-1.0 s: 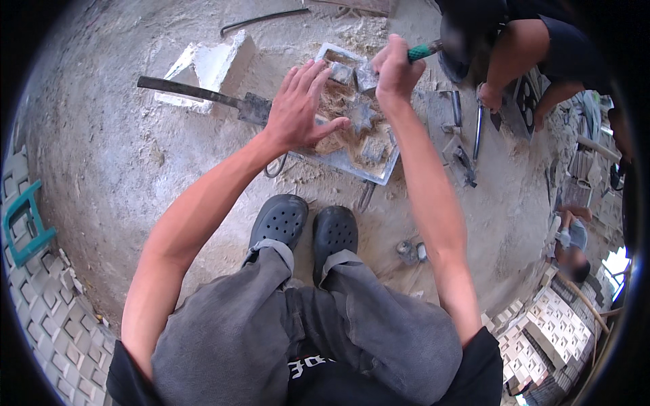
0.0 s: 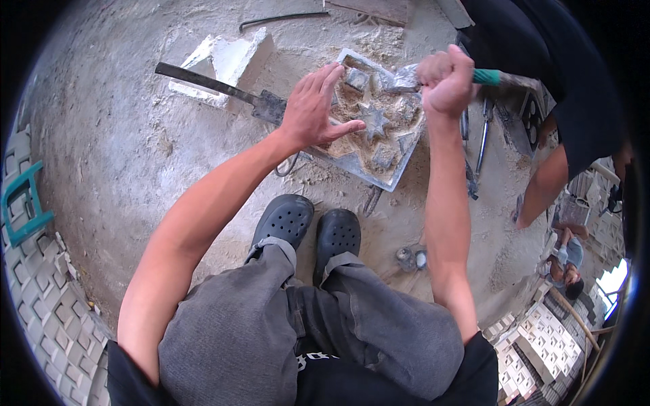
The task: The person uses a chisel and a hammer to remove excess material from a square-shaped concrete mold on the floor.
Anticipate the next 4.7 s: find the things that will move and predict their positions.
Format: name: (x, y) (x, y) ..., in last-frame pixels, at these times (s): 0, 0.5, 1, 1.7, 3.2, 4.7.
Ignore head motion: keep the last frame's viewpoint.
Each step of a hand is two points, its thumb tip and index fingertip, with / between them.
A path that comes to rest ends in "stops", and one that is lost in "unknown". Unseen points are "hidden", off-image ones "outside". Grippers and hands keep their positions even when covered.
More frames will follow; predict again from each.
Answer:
chisel with green grip: (462, 77) (456, 90) (447, 84) (405, 68) (430, 95) (422, 69)
right hand: (449, 47)/(447, 80) (441, 61)/(435, 90) (430, 57)/(426, 83) (396, 53)/(397, 78) (420, 70)/(414, 98) (407, 50)/(409, 76)

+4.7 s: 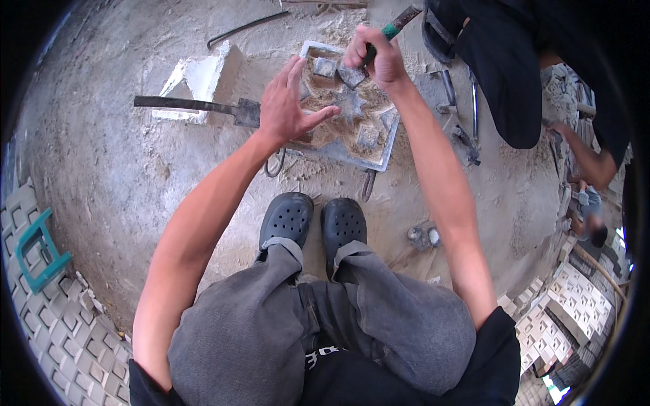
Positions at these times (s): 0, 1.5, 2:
chisel with green grip: (379, 42) (428, 54) (461, 57)
right hand: (358, 28)/(369, 52) (414, 31)/(413, 59) (448, 29)/(440, 54)

